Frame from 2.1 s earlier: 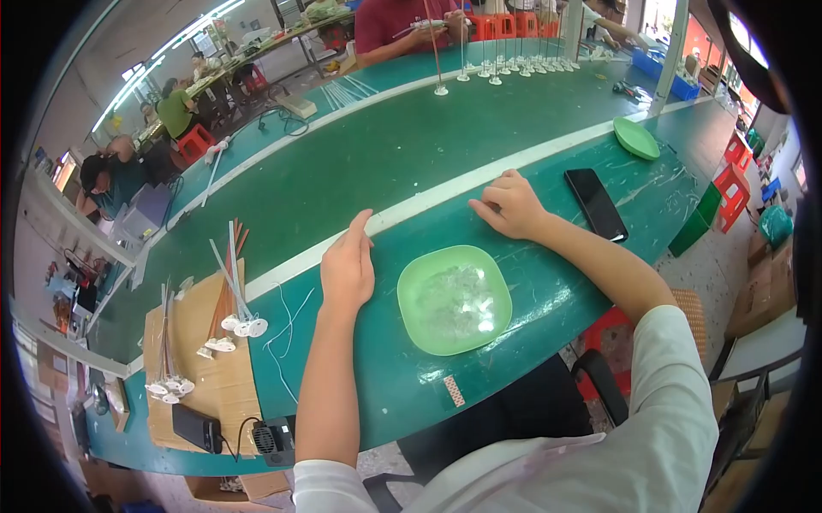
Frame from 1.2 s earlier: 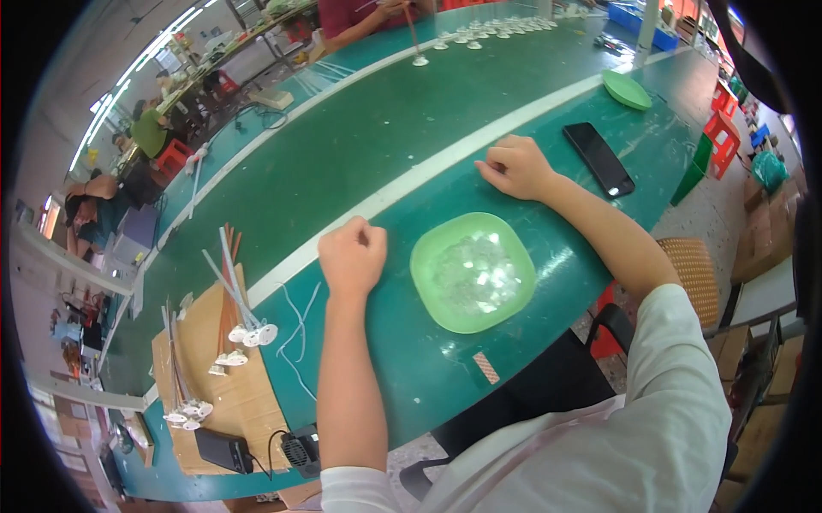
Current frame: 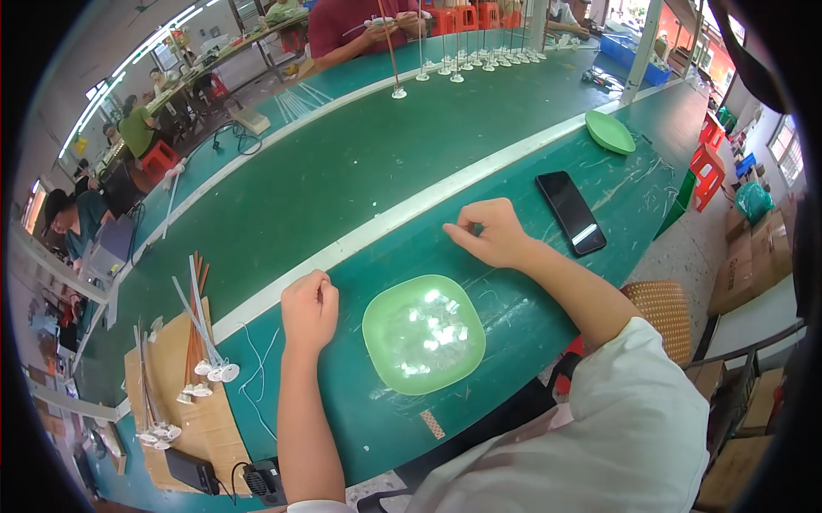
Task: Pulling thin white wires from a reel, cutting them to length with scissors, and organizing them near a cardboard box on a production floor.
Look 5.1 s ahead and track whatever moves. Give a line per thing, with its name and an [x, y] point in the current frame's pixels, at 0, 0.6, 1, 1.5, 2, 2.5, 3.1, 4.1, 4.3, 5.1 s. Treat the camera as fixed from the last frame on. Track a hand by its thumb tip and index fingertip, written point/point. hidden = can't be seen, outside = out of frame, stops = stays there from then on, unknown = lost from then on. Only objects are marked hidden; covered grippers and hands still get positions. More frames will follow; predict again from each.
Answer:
long thin strip with white plastic base: [392, 58] [392, 58] [392, 58] [392, 58] [392, 58] [392, 58] [392, 58] [385, 58] [388, 62] [263, 202]
left hand: [326, 285]/[324, 290] [330, 289]/[327, 293] [329, 293]/[325, 298] [328, 288]/[323, 291] [325, 290]/[321, 295] [328, 290]/[325, 293] [329, 294]/[327, 295] [325, 316]/[325, 317] [325, 319]/[324, 318] [333, 286]/[291, 259]
right hand: [453, 233]/[466, 234] [559, 232]/[591, 191] [564, 227]/[580, 176] [594, 181]/[589, 179] [578, 194]/[583, 194] [550, 221]/[574, 191] [565, 214]/[602, 175] [386, 87]/[396, 82] [384, 83]/[396, 78] [284, 238]/[283, 228]

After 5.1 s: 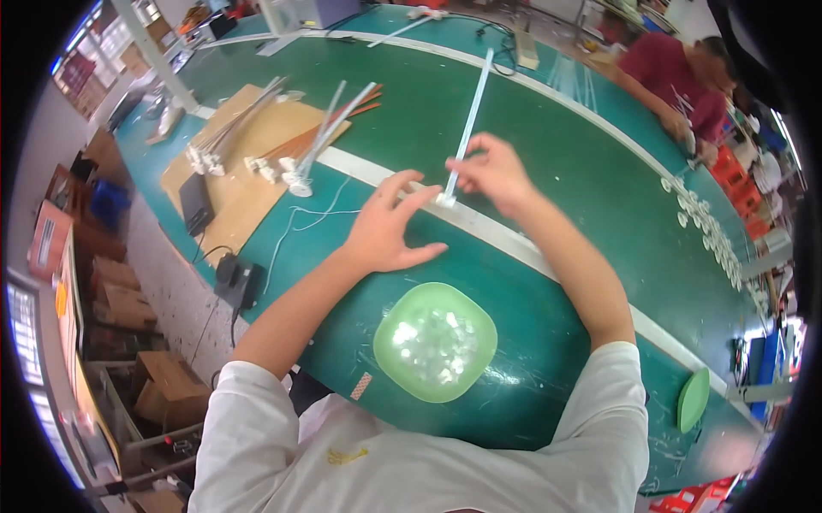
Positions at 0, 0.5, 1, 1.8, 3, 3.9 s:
long thin strip with white plastic base: [469, 128] [459, 167] [451, 172] [467, 162] [468, 170] [458, 170]
left hand: [438, 239]/[438, 189] [431, 228]/[440, 181] [432, 227]/[436, 183] [415, 227]/[418, 181] [413, 223]/[416, 181] [189, 295]/[176, 280]
right hand: [452, 164]/[460, 156] [433, 203]/[454, 206] [430, 213]/[449, 214] [414, 201]/[437, 206] [659, 174]/[674, 183] [491, 411]/[494, 430]

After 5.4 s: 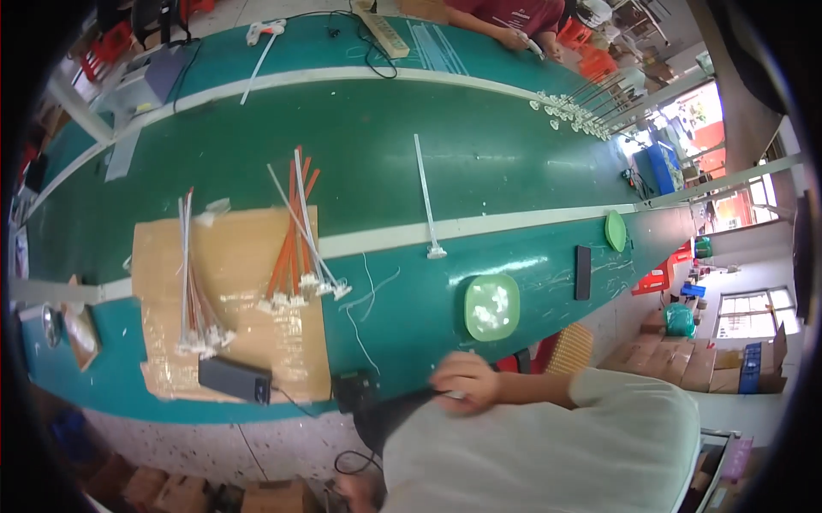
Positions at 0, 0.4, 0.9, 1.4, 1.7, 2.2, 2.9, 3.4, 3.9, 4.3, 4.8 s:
black power bank: [235, 380] [235, 380] [235, 380] [233, 373] [233, 378] [249, 493] outside hidden hidden hidden hidden
small black device with fan and cable: [356, 390] [356, 390] [356, 385] [350, 398] [360, 403] outside outside outside outside hidden hidden
left hand: [355, 469]/[342, 465] [377, 457]/[366, 457] [357, 467]/[347, 467] [259, 353]/[227, 384] [257, 362]/[228, 390] [260, 488]/[231, 475] outside/[217, 497] outside/[162, 512] unknown
right hand: [438, 395]/[441, 387] [397, 370]/[398, 363] [381, 407]/[352, 359] [368, 415]/[346, 362] [377, 425]/[349, 367] [357, 509]/outside outside unknown

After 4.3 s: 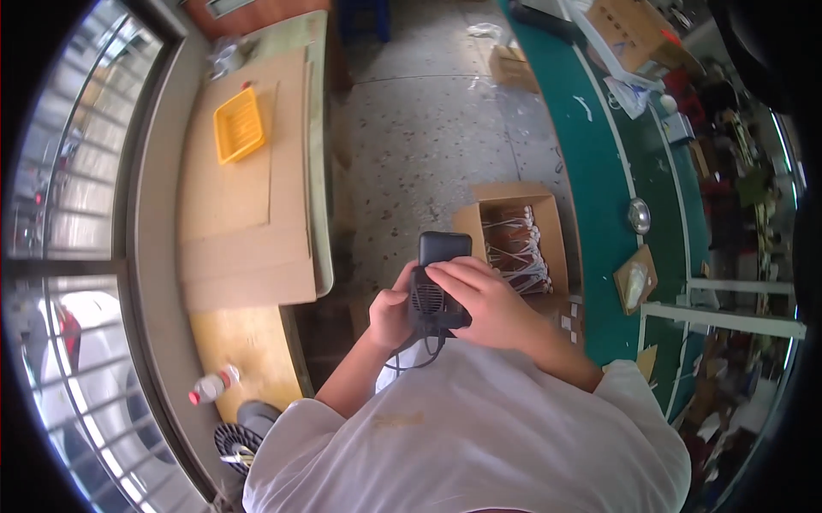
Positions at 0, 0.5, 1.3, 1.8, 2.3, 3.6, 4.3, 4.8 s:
black power bank: [444, 256] [427, 54] outside outside outside outside outside [693, 42]
small black device with fan and cable: [434, 300] [420, 80] outside outside outside outside outside [688, 40]
left hand: [401, 293]/[433, 261] [404, 85]/[400, 73] outside outside outside outside outside/[642, 3] [691, 42]/[691, 49]
right hand: [452, 317]/[433, 271] [439, 87]/[424, 46] outside outside outside outside outside [689, 10]/[687, 8]

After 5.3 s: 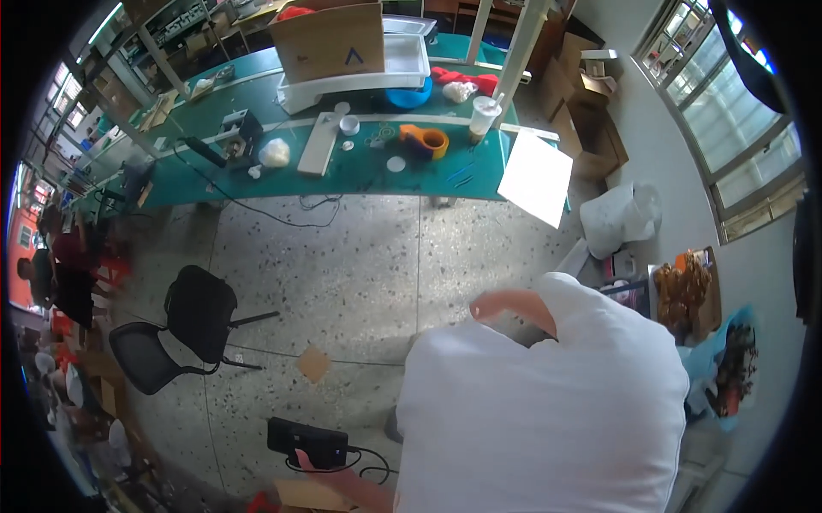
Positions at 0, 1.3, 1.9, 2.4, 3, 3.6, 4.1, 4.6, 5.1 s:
black power bank: [298, 439] [202, 495] [179, 511] outside [102, 475] [100, 471] [97, 470] [90, 440] [90, 430]
small black device with fan and cable: [321, 450] [215, 497] outside outside [105, 477] [101, 471] [96, 468] [85, 434] [86, 424]
left hand: [303, 467]/[304, 451] [203, 501]/[205, 490] [180, 512]/[181, 510] outside [101, 474]/[104, 475] [99, 470]/[102, 471] [95, 468]/[99, 471] [88, 443]/[91, 441] [86, 427]/[90, 429]
right hand: [458, 312]/[461, 309] [315, 341]/[319, 341] [200, 463]/[203, 460] [135, 457]/[137, 455] [115, 429]/[117, 428] [91, 420]/[92, 419] [105, 429]/[106, 424] [111, 430]/[111, 429] [99, 463]/[101, 461]

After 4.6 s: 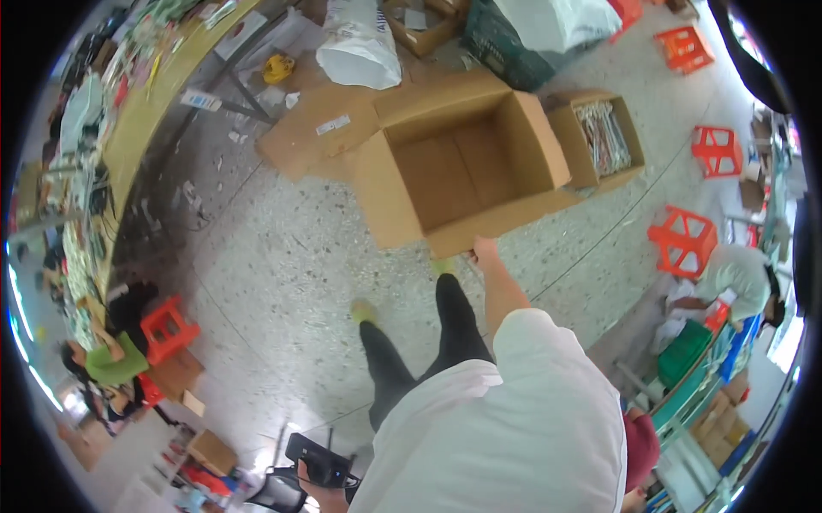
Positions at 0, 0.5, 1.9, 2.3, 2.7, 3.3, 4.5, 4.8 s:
black power bank: [312, 455] [315, 479] [216, 510] [207, 500] [204, 512] [219, 508] outside outside
small black device with fan and cable: [325, 471] [333, 485] [220, 511] [211, 501] outside [221, 509] outside outside
large empty cardboard box: [462, 169] [396, 235] [190, 478] [190, 497] [208, 511] [232, 503] [247, 494] [245, 500]
left hand: [299, 462]/[308, 451] [323, 486]/[320, 477] [218, 512]/[218, 508] [211, 505]/[207, 497] outside/[206, 512] [221, 509]/[223, 510] outside outside
right hand: [473, 228]/[471, 233] [318, 263]/[332, 260] [170, 493]/[170, 491] outside/[187, 510] outside [208, 503]/[208, 503] [232, 496]/[233, 494] [235, 505]/[236, 504]

